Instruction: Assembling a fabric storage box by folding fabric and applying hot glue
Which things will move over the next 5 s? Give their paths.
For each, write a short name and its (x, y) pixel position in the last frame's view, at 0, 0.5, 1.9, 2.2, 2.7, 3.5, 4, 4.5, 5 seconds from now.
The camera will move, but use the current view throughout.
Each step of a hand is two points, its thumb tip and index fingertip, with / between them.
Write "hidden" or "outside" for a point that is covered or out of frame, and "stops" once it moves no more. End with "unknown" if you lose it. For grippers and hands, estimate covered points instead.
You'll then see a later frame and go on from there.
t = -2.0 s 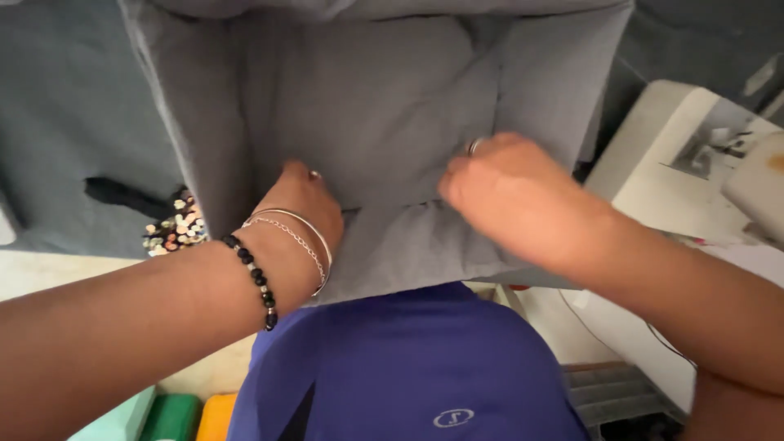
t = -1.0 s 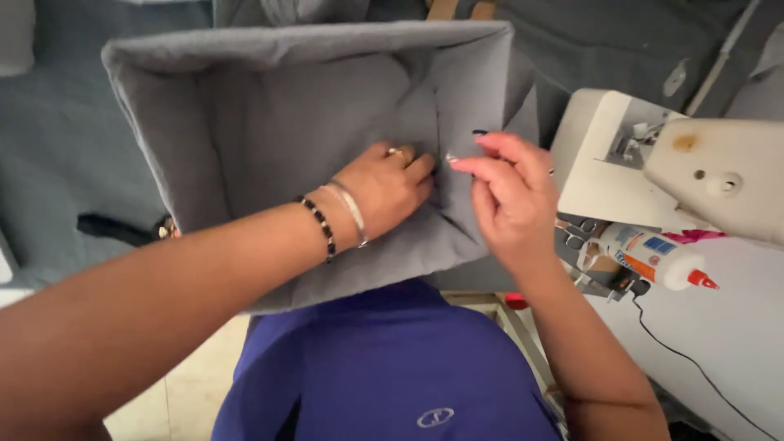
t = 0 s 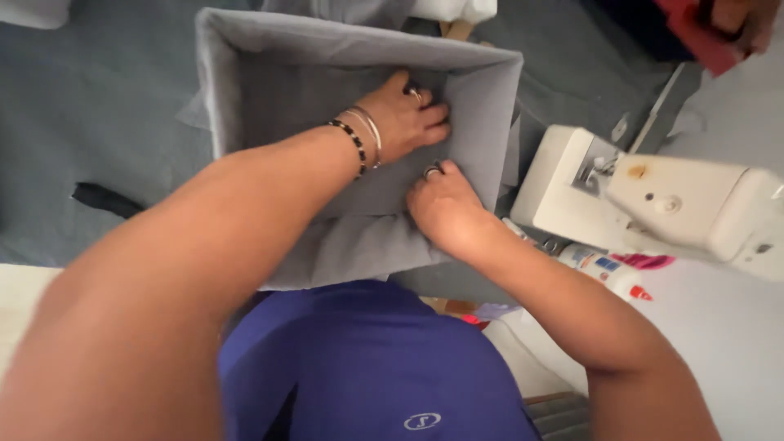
gray fabric storage box: (355, 153) (367, 158) (379, 146) (375, 157) (380, 161) (407, 207) (410, 224) (471, 317) (464, 301)
left hand: (425, 140)/(440, 135) (438, 113)/(447, 105) (316, 288)/(279, 222) (306, 266)/(309, 276) (363, 274)/(340, 250) (281, 203)/(261, 161) (260, 176)/(283, 122) outside/(425, 398) outside/(380, 437)
right hand: (419, 205)/(420, 210) (425, 206)/(424, 206) (349, 205)/(309, 201) (467, 275)/(414, 238) (419, 278)/(423, 259) (534, 239)/(537, 242) (512, 287)/(519, 243) (512, 224)/(458, 202) (484, 223)/(458, 191)

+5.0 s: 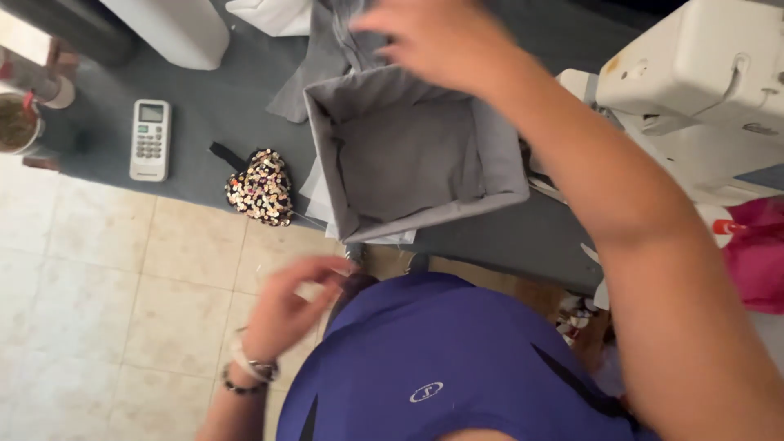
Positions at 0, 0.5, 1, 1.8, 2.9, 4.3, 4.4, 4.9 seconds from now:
gray fabric storage box: (414, 149) (404, 150) (408, 152) (408, 152) (410, 156) (406, 142) (408, 126) (424, 86)
left hand: (338, 280)/(347, 261) (319, 176)/(313, 137) (344, 141)/(343, 128) (311, 109)/(308, 85) (316, 171)/(308, 118) (304, 206)/(299, 175) (297, 181)/(300, 145) (272, 29)/(306, 14)
right hand: (391, 54)/(359, 26) (498, 187)/(512, 153) (428, 166)/(418, 156) (392, 145)/(400, 149) (346, 133)/(339, 126) (543, 207)/(519, 175) (584, 184)/(548, 146) (632, 72)/(564, 43)

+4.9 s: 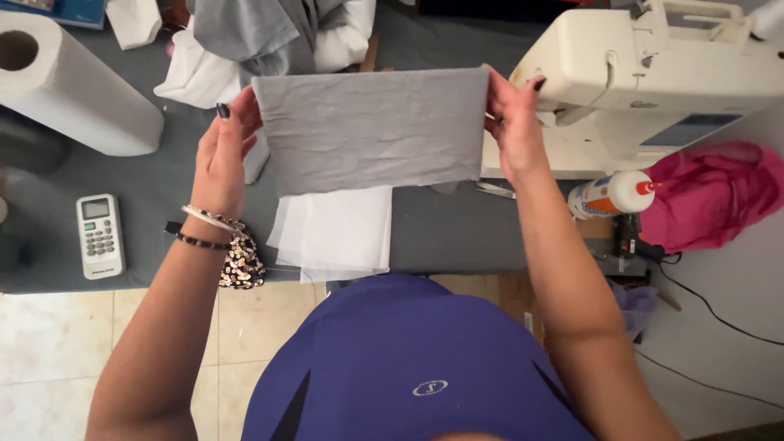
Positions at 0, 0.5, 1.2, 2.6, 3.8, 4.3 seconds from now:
gray fabric storage box: (374, 129) (378, 151) (372, 200) (391, 214) (297, 169) (297, 169)
gray fabric panel: hidden hidden hidden hidden (524, 238) (593, 223)
left hand: (226, 111)/(252, 90) (266, 162)/(289, 151) (215, 249)/(221, 220) (274, 232)/(261, 208) (480, 243)/(496, 133) (518, 219)/(539, 221)
right hand: (544, 85)/(483, 68) (518, 126)/(474, 112) (503, 212)/(500, 204) (313, 182)/(325, 193) (599, 226)/(579, 212) (663, 220)/(653, 219)

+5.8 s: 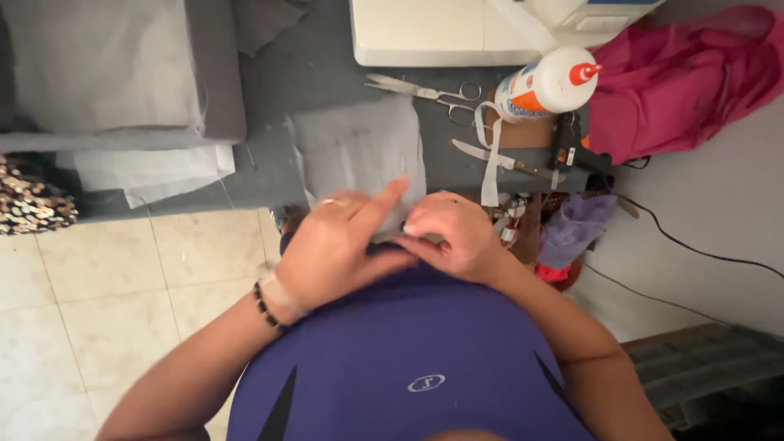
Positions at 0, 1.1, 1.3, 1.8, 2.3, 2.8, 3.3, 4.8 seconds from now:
gray fabric panel: (358, 159) (375, 136) (372, 137) (370, 128) (377, 133) (395, 126) (391, 132) (399, 149)
black hot glue gun: (572, 145) (572, 145) (572, 145) (605, 157) (546, 234) (519, 199) (504, 215) (412, 238)
left hand: (401, 254)/(399, 193) (306, 214)/(319, 205) (301, 216)/(314, 205) (452, 156)/(465, 159) (466, 138)/(478, 139) (472, 150)/(482, 147) (459, 147)/(478, 144) (361, 227)/(368, 213)
right hand: (400, 238)/(406, 227) (460, 196)/(453, 192) (585, 176)/(595, 146) (617, 187)/(627, 145) (531, 243)/(535, 238) (503, 212)/(499, 209) (492, 228)/(496, 218) (410, 254)/(418, 235)

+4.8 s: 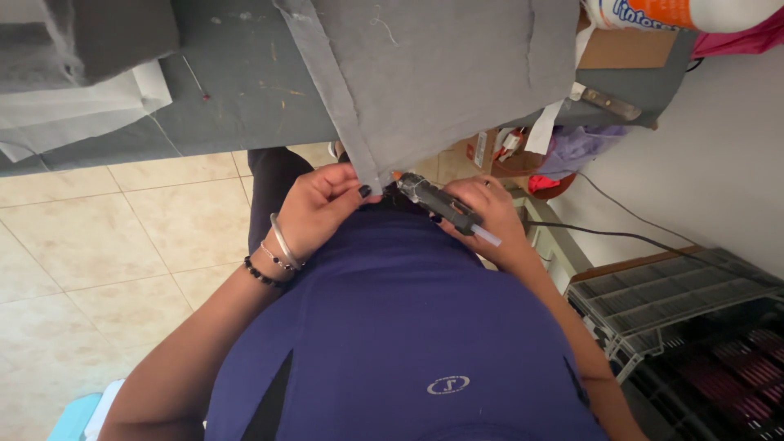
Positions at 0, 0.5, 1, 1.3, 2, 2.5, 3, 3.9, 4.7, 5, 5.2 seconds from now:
gray fabric panel: (429, 67) (423, 65) (414, 58) (412, 51) (403, 50) (401, 48) (403, 40) (388, 37) stops
black hot glue gun: (439, 203) (459, 191) (490, 176) (513, 172) (550, 161) (597, 173) (655, 82) (661, 73) stops
left hand: (371, 189)/(380, 167) (357, 186)/(364, 162) (342, 181)/(347, 156) (332, 177)/(338, 152) (321, 171)/(324, 147) (316, 171)/(316, 145) (294, 175)/(301, 159) (270, 138)/(266, 136) (257, 124)/(245, 129) (255, 119)/(241, 126) (258, 116)/(244, 124)
right hand: (433, 221)/(443, 194) (451, 207)/(463, 183) (476, 190)/(491, 167) (501, 182)/(515, 161) (540, 169)/(548, 165) (576, 179)/(602, 160) (654, 116)/(718, 61) (503, 142)/(513, 132) (501, 135)/(508, 137) stops

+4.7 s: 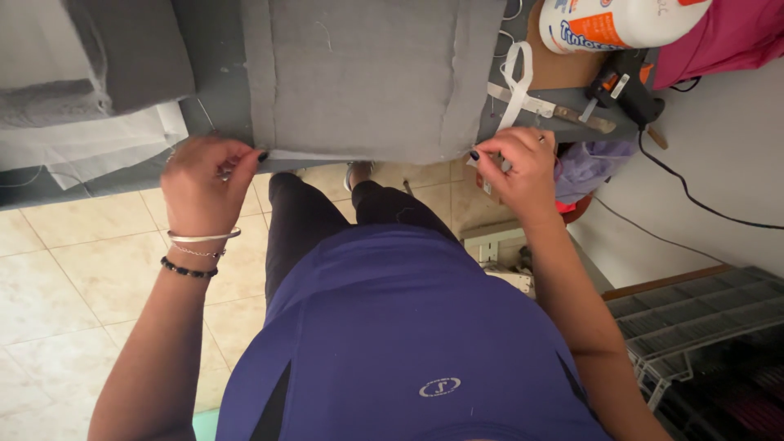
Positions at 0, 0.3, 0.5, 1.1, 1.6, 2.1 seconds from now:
left hand: (257, 149)/(247, 153) (256, 145)/(244, 151) (259, 143)/(246, 150) (284, 165)/(289, 162) (305, 187)/(328, 154) (385, 186)/(394, 168)

